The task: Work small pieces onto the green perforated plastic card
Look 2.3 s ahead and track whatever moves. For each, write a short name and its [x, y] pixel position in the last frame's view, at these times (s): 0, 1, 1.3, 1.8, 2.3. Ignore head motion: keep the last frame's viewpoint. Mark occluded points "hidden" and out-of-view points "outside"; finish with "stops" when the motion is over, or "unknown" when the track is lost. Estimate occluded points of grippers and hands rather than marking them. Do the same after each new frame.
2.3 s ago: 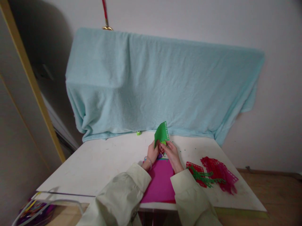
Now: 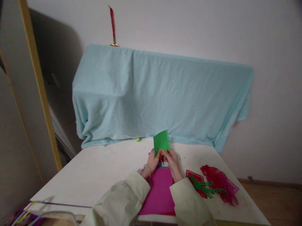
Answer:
green perforated card: [161, 141] [155, 139] stops

